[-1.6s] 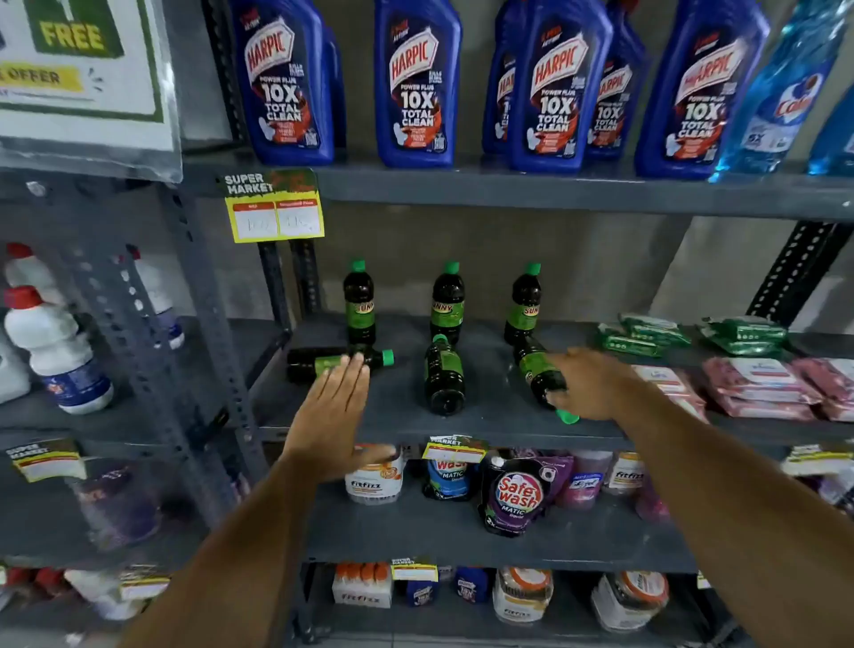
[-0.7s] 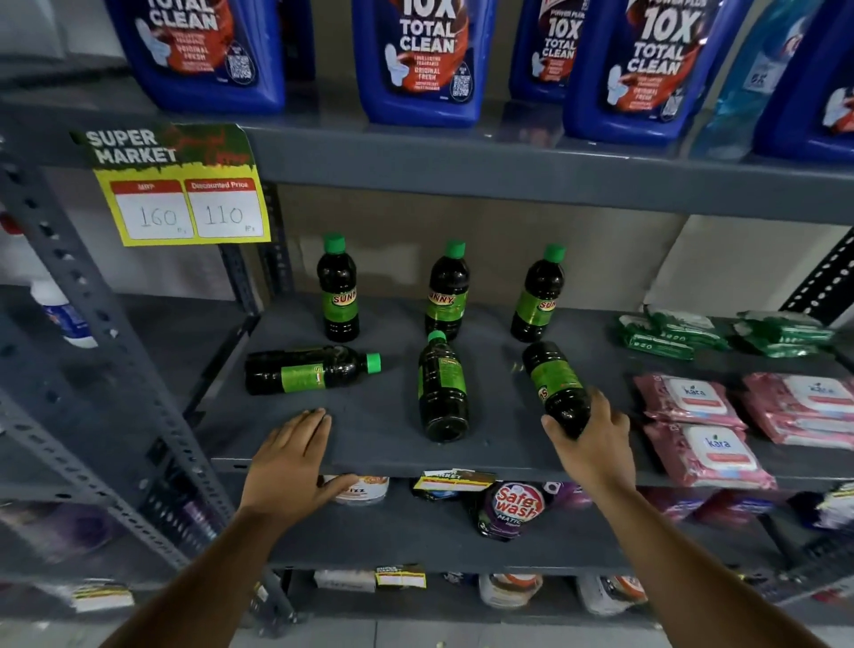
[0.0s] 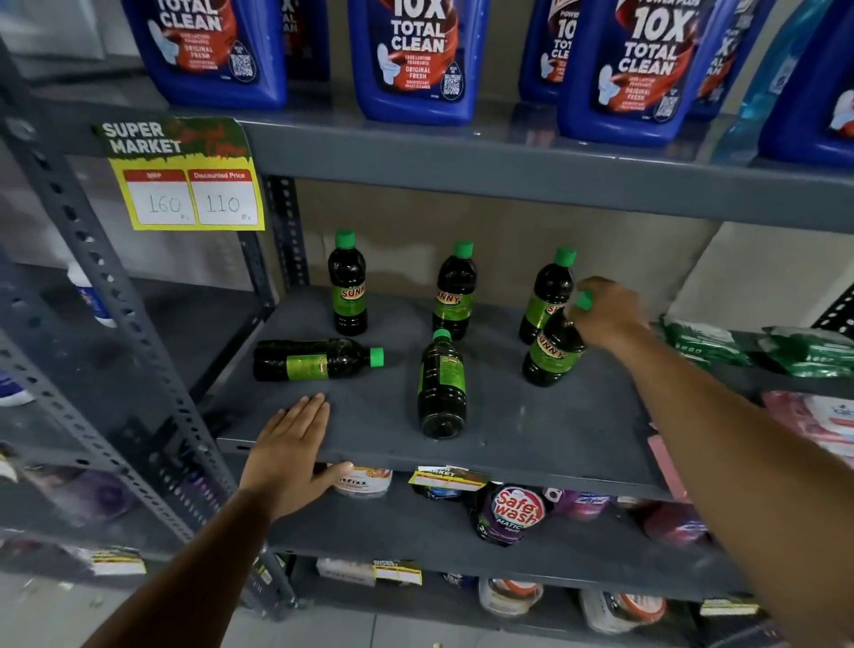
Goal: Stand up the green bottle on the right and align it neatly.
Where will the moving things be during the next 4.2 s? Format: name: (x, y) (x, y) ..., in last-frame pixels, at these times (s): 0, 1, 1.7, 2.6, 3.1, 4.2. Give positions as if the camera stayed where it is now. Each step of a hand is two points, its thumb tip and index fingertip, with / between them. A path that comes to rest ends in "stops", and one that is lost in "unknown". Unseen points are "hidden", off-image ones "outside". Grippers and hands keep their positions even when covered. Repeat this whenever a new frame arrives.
dark bottle with green cap and label: (442, 385) (442, 385) (442, 385) (444, 372) (464, 344) (460, 338)
right hand: (569, 312)/(575, 287) (527, 351)/(571, 332) (538, 380)/(570, 356) (423, 365)/(450, 364) (442, 368)/(476, 334) (424, 373)/(474, 344)

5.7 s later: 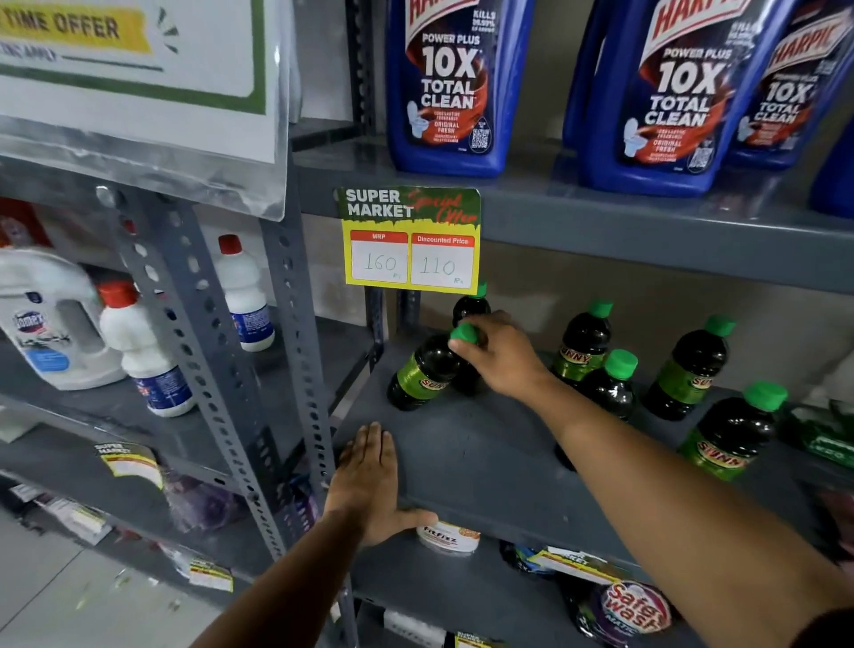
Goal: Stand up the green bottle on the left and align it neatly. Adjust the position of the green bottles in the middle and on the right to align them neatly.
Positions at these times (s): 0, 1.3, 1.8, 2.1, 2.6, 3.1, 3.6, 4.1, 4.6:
dark bottle with green cap and label: (729, 438) (729, 438) (729, 438) (729, 438) (729, 438) (743, 498) (740, 509) stops
dark bottle with green cap and label: (598, 405) (598, 405) (598, 405) (598, 405) (598, 405) (598, 405) (598, 405) (597, 411) (597, 450)
right hand: (453, 342)/(458, 335) (410, 384)/(427, 351) (423, 399)/(441, 356) (475, 432)/(510, 398) (670, 466)/(764, 470) (688, 531)/(735, 512) (646, 571)/(723, 542) (560, 446)/(594, 412) (566, 500)/(591, 473)

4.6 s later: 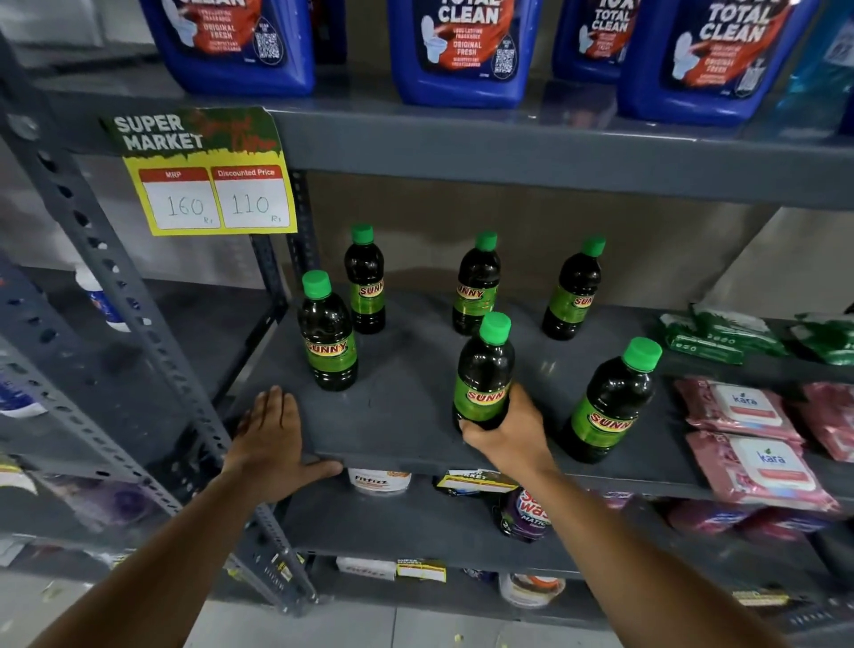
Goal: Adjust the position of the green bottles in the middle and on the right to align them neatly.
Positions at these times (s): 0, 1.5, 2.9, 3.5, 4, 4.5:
dark bottle with green cap and label: (327, 334) (335, 377) (330, 393) stops
left hand: (345, 463)/(286, 388) (329, 461)/(281, 385) (323, 456)/(283, 386) (305, 442)/(283, 388) (317, 451)/(286, 389) (332, 463)/(284, 393)
right hand: (462, 426)/(482, 397) (319, 421)/(342, 370) (396, 331)/(385, 340) (339, 319)/(377, 297) (345, 337)/(402, 286) (374, 344)/(399, 318)

